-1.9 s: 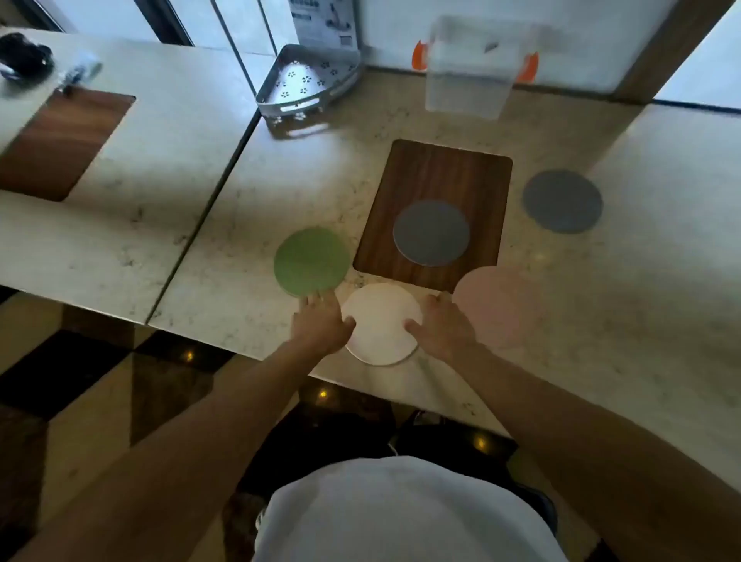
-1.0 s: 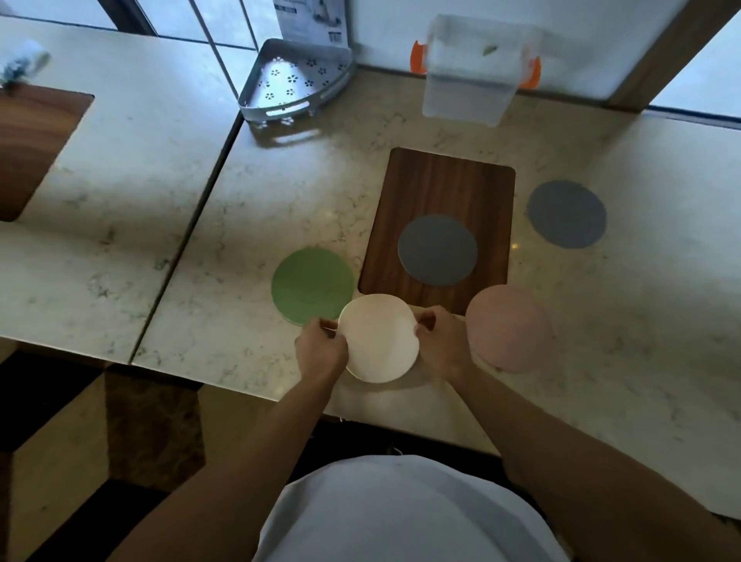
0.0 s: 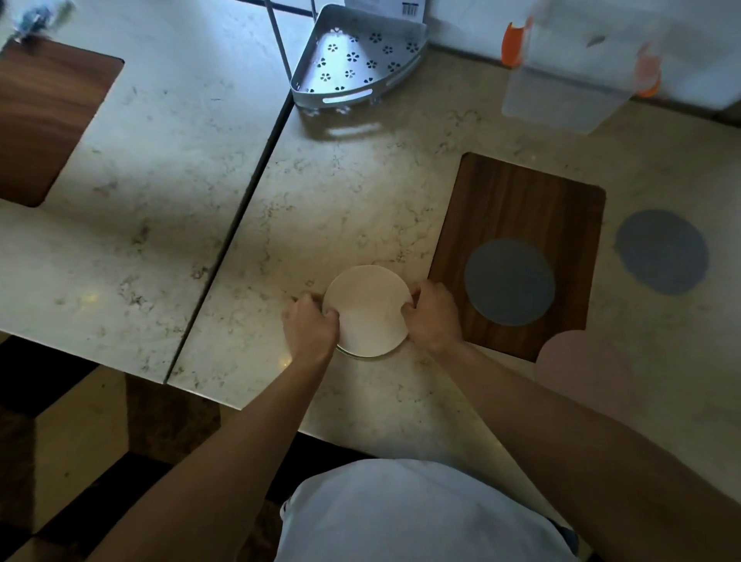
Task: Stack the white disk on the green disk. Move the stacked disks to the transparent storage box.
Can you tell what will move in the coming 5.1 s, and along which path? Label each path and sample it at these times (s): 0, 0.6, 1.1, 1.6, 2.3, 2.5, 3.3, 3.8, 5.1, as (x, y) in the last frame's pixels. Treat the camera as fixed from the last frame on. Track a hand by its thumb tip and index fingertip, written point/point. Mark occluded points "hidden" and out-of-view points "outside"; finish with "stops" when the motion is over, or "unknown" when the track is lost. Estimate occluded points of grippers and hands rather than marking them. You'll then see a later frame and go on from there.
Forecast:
white disk: (368, 311) (367, 315) (492, 326) (591, 377) (592, 381) (594, 382) (543, 312) (513, 278) (604, 263)
left hand: (331, 308)/(323, 303) (329, 315)/(330, 310) (460, 310)/(458, 297) (551, 356)/(550, 344) (553, 361)/(546, 353) (551, 364)/(551, 369) (508, 297)/(510, 291) (482, 261)/(472, 252) (571, 238)/(563, 229)
right hand: (409, 302)/(410, 296) (408, 304)/(411, 297) (535, 319)/(538, 315) (637, 379)/(636, 373) (643, 382)/(636, 381) (640, 383)/(630, 382) (585, 303)/(577, 305) (554, 272)/(552, 274) (646, 265)/(642, 269)

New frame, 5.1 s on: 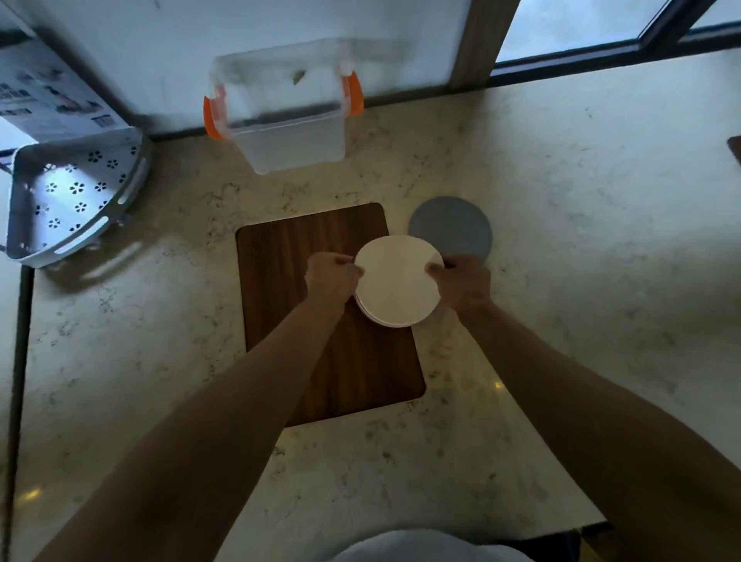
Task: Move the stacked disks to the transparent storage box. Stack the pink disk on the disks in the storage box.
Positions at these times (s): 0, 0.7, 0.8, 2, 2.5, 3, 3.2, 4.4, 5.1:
white disk: (398, 279) (454, 227) (455, 227) (426, 236) (321, 150) outside (257, 35) (270, 79) (264, 78)
green disk: hidden hidden hidden hidden hidden outside (254, 10) (271, 61) hidden
left hand: (361, 269)/(352, 262) (415, 224)/(410, 220) (415, 224)/(410, 223) (389, 223)/(383, 228) (281, 140)/(274, 146) (208, 20)/(203, 13) (226, 55)/(222, 50) (232, 81)/(229, 74) (228, 69)/(214, 74)
right hand: (432, 264)/(436, 264) (487, 217)/(486, 218) (488, 217)/(488, 217) (460, 222)/(457, 219) (358, 122)/(354, 122) outside (307, 32)/(302, 22) (314, 67)/(314, 58) (312, 71)/(316, 47)

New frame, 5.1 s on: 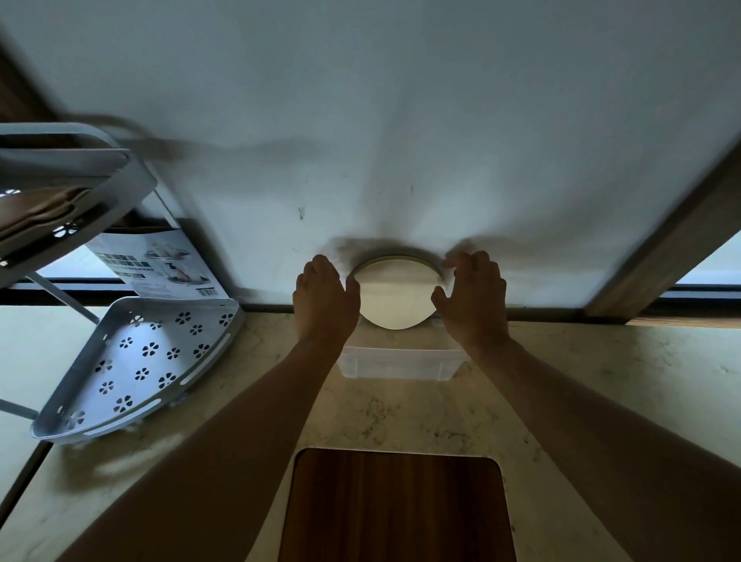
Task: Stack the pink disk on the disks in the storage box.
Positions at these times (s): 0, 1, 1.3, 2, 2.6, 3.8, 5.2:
bunch of pink lettered disks with hanging tabs: (32, 211) (32, 211) (72, 224) (83, 216) (244, 245) (402, 253) (398, 300)
left hand: (349, 275)/(332, 276) (77, 255)/(55, 247) outside outside (20, 234)/outside (340, 234)/(354, 230) (357, 278)/(360, 262)
right hand: (439, 289)/(448, 266) (172, 246)/(184, 262) outside/(40, 306) outside (134, 137)/(117, 197) (446, 218)/(443, 230) (431, 270)/(431, 252)

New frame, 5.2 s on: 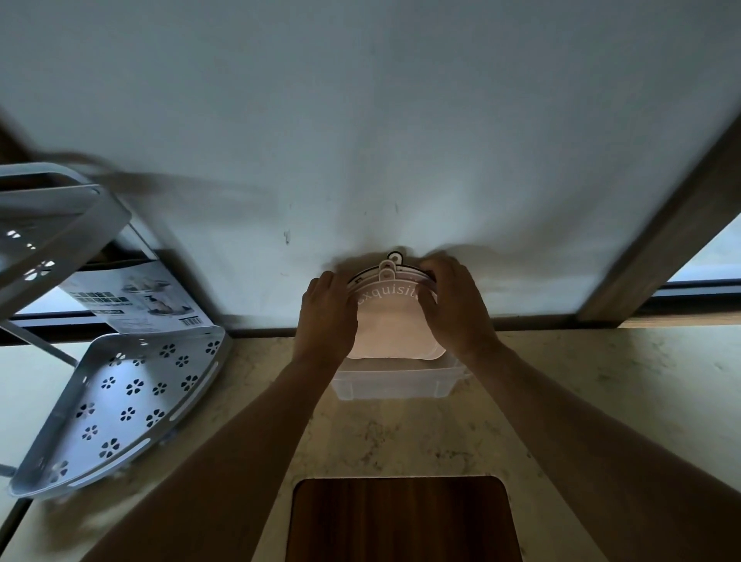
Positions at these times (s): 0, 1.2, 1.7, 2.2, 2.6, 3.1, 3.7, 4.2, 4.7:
bunch of pink lettered disks with hanging tabs: (391, 315) (390, 311) (391, 310) (391, 311) (391, 311) (390, 310) (390, 309) (391, 312) (389, 300)
right hand: (421, 285)/(420, 267) (420, 287)/(422, 275) (420, 287)/(427, 276) (420, 283)/(426, 274) (420, 284)/(431, 281) (423, 284)/(432, 281) (424, 283)/(423, 271) (421, 291)/(424, 277) (415, 291)/(417, 266)

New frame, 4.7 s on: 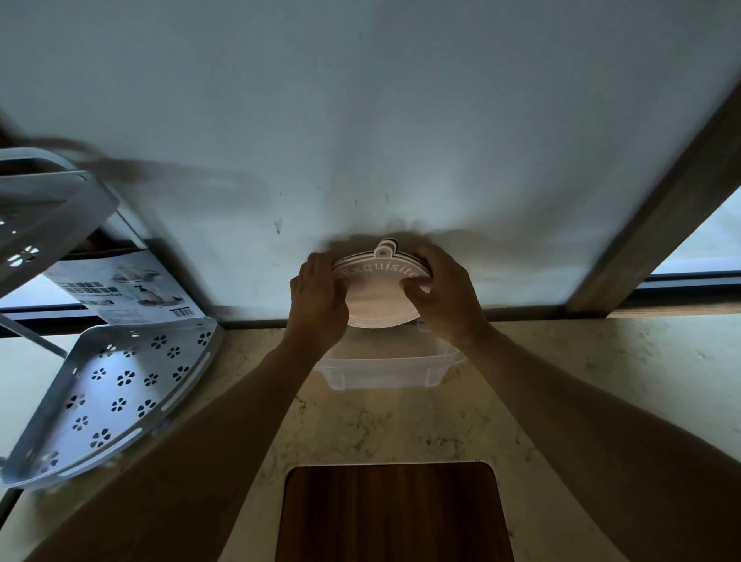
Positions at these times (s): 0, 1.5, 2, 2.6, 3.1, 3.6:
bunch of pink lettered disks with hanging tabs: (380, 291) (379, 288) (378, 292) (382, 306) stops
right hand: (405, 281)/(407, 257) (403, 281)/(405, 265) (403, 282)/(407, 274) (406, 288)/(413, 277) (412, 284)/(410, 270) (410, 293)/(408, 262)

